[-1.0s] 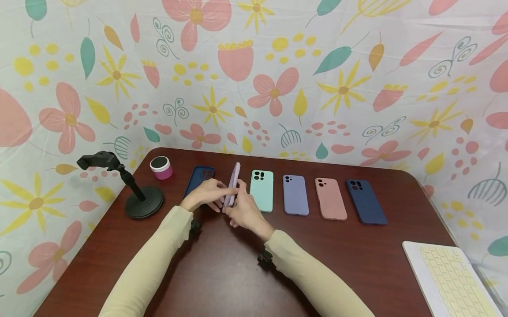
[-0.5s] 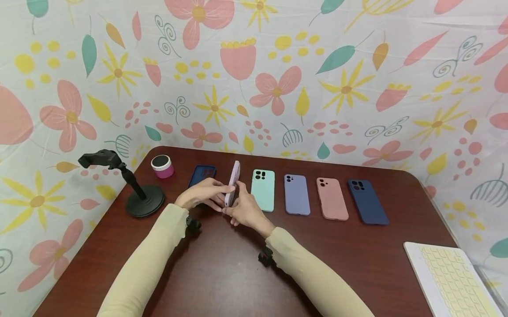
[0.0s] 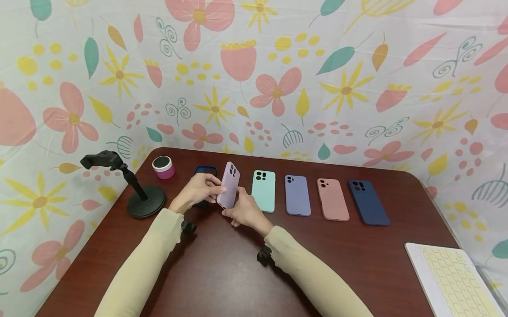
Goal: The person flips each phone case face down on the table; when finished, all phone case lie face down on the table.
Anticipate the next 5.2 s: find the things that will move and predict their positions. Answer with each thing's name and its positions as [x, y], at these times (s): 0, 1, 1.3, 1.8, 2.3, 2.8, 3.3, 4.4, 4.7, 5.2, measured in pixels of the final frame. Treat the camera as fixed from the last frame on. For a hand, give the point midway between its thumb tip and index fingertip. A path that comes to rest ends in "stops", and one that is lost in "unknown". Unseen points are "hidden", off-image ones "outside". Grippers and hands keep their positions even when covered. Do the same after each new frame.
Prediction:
navy blue phone case: [204, 173] [204, 173] [204, 173] [204, 173] [204, 173] [204, 173] [204, 173] [204, 173] [195, 185] [193, 185]
left hand: [232, 187] [227, 189] [228, 193] [231, 200] [231, 201] [231, 197] [212, 187] [200, 193] stops
right hand: [238, 200] [242, 202] [242, 201] [245, 201] [245, 202] [246, 200] [228, 199] [210, 198] [213, 197] [214, 194]

